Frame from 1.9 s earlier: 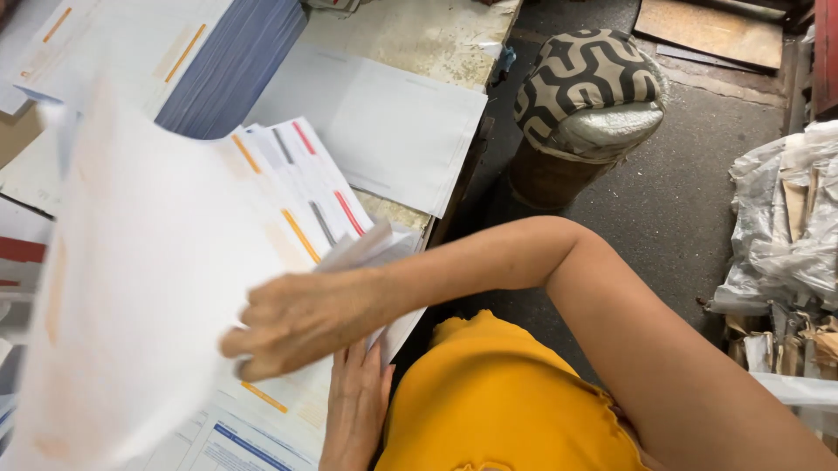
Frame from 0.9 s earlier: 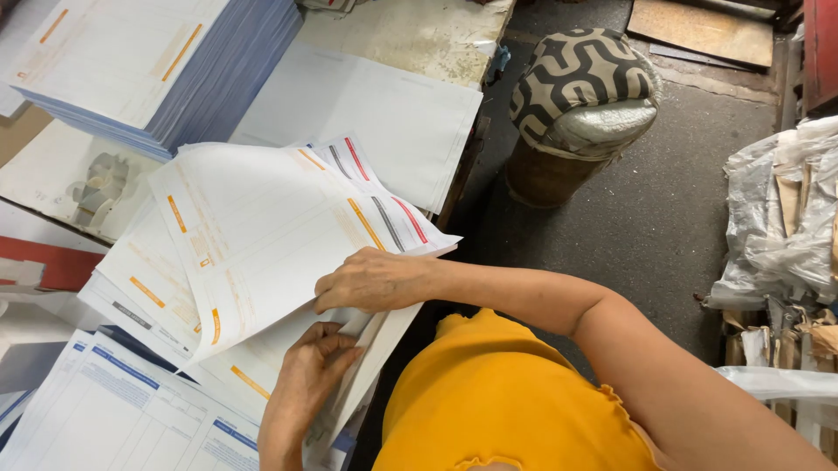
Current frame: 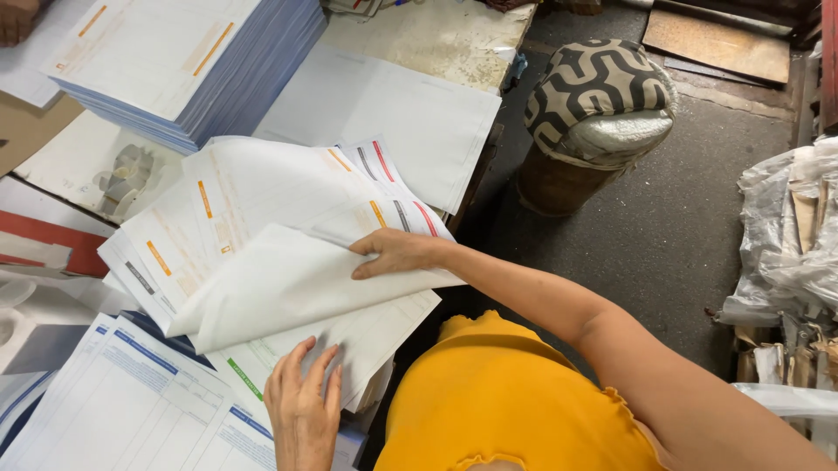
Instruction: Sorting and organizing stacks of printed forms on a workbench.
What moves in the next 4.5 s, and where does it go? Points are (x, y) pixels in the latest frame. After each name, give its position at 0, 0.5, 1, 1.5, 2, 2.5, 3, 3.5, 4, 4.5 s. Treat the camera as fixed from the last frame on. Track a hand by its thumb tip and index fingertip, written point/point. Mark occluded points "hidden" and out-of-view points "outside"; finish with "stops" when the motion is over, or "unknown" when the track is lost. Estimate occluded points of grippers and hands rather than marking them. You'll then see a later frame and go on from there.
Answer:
first bunch of multicolored printed forms: (295, 249) (287, 243) (289, 230) (288, 221) (286, 220) (286, 220) (287, 220) (284, 223) (220, 236) (263, 277)
left hand: (336, 372)/(332, 351) (335, 362)/(329, 346) (333, 353)/(329, 338) (331, 341)/(326, 325) (334, 339)/(329, 323) (335, 340)/(330, 325) (335, 338)/(330, 322) (249, 364)/(248, 338) (180, 459)/(175, 421) (118, 427)/(110, 413)
right hand: (355, 280)/(348, 269) (351, 265)/(344, 246) (348, 249)/(343, 239) (347, 240)/(344, 231) (346, 237)/(347, 230) (346, 238)/(348, 232) (346, 235)/(346, 227) (347, 246)/(343, 237) (250, 265)/(195, 311) (300, 131)/(266, 51)

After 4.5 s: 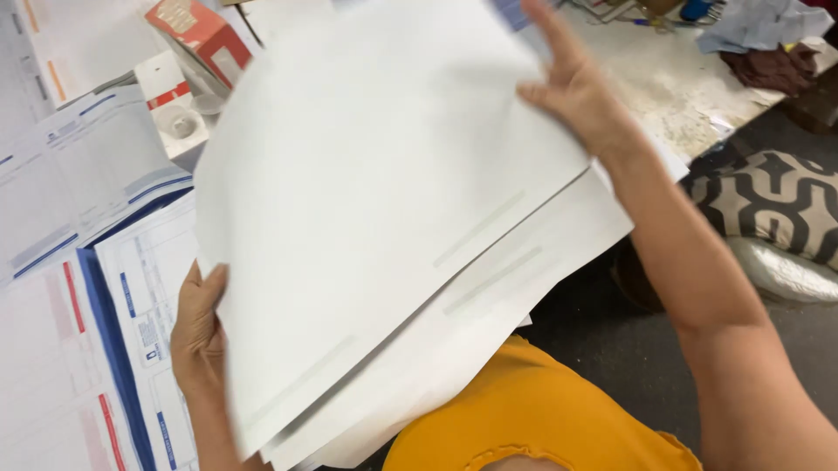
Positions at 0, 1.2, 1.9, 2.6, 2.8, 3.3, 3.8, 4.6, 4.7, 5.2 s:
first bunch of multicolored printed forms: (393, 209) (304, 139) (468, 90) (521, 112) (497, 100) (497, 100) hidden hidden hidden hidden
left hand: (231, 269)/(225, 251) (161, 228)/(110, 202) (369, 232)/(375, 193) (442, 244)/(409, 205) (422, 239)/(385, 199) (235, 396)/(220, 374) outside outside outside outside
right hand: (509, 93)/outside (484, 106)/(504, 55) (573, 104)/(578, 95) (573, 173)/(596, 149) (574, 143)/(628, 107) (317, 256)/(290, 246) outside outside outside outside

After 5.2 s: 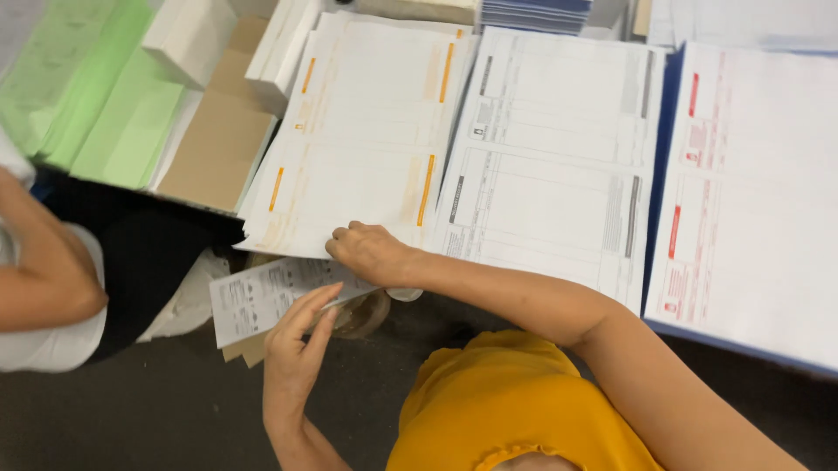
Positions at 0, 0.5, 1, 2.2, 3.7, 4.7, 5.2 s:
second bunch of printed forms, orange on top: (360, 137) (258, 17) (500, 166) (483, 148) (633, 175) (609, 181) (617, 198)
third bunch of printed forms, orange on top: hidden (257, 163) (257, 163) (248, 116) (429, 177) (486, 133) (776, 142)
left hand: (335, 311)/(339, 288) (285, 252)/(296, 232) (246, 247)/(259, 235) (202, 200)/(201, 192) (413, 292)/(414, 288) (327, 229)/(317, 233) (470, 209)/(494, 170)
right hand: (346, 257)/(346, 250) (342, 130)/(258, 94) (444, 295)/(460, 257) (462, 258)/(467, 256) (607, 333)/(638, 337) (660, 311)/(684, 319) (685, 267)/(694, 261)

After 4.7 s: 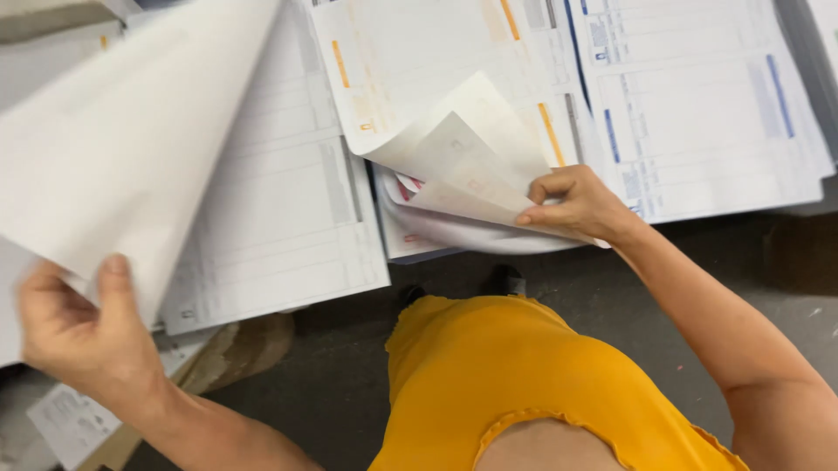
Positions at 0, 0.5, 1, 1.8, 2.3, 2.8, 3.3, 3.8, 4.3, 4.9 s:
second bunch of printed forms, orange on top: (452, 105) (471, 120) (552, 116) (669, 109) (743, 130) outside outside outside outside outside
third bunch of printed forms, orange on top: (124, 144) (215, 110) (401, 153) (349, 163) (373, 112) (699, 112) (688, 102) (810, 73) outside outside
left hand: (126, 268)/(113, 277) (265, 198)/(264, 151) (484, 273)/(488, 255) (396, 275)/(387, 266) (333, 257)/(314, 243) (747, 211)/(769, 197) (683, 207)/(676, 207) (832, 184)/outside outside outside
right hand: (523, 223)/(546, 223) (527, 177)/(536, 167) unknown

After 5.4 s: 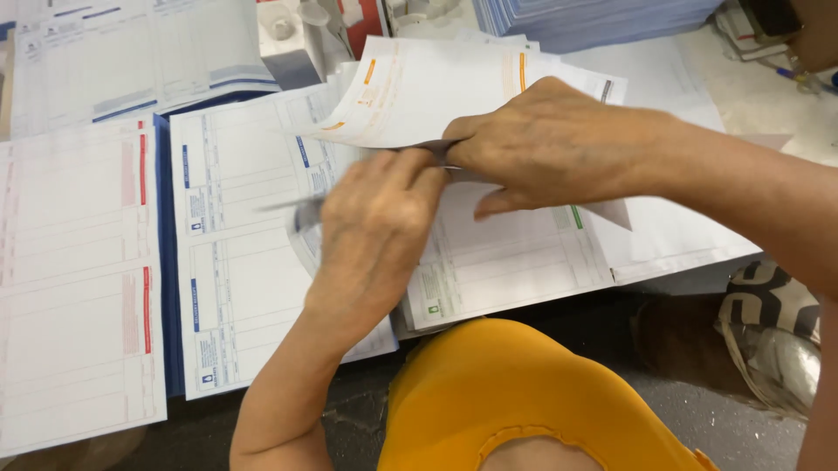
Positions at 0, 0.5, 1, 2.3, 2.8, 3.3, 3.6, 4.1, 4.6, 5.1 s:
second bunch of printed forms, orange on top: (445, 118) (423, 168) (409, 199) (400, 139) (395, 139) (628, 189) (683, 194) (687, 192) (708, 167) hidden
left hand: (428, 193)/(439, 178) (206, 127)/(128, 99) (271, 169)/(269, 154) (242, 217)/(188, 167) unknown

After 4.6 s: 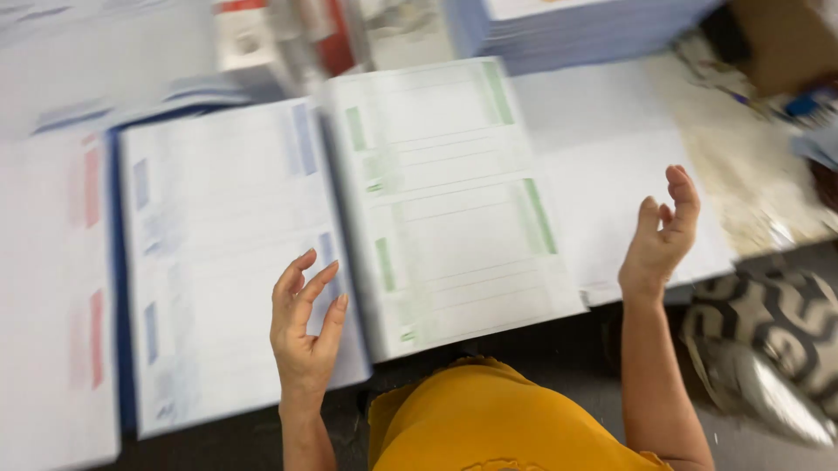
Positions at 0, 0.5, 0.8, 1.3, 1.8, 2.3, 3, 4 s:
left hand: (344, 297)/(333, 269) (71, 435)/(67, 410) (64, 442)/(66, 416) (32, 372)/(46, 350) (60, 329)/(81, 313) (73, 333)/(95, 317) outside outside
right hand: (642, 205)/(680, 174) (239, 189)/(241, 190) (246, 73)/(236, 41) outside outside (294, 6)/outside outside outside

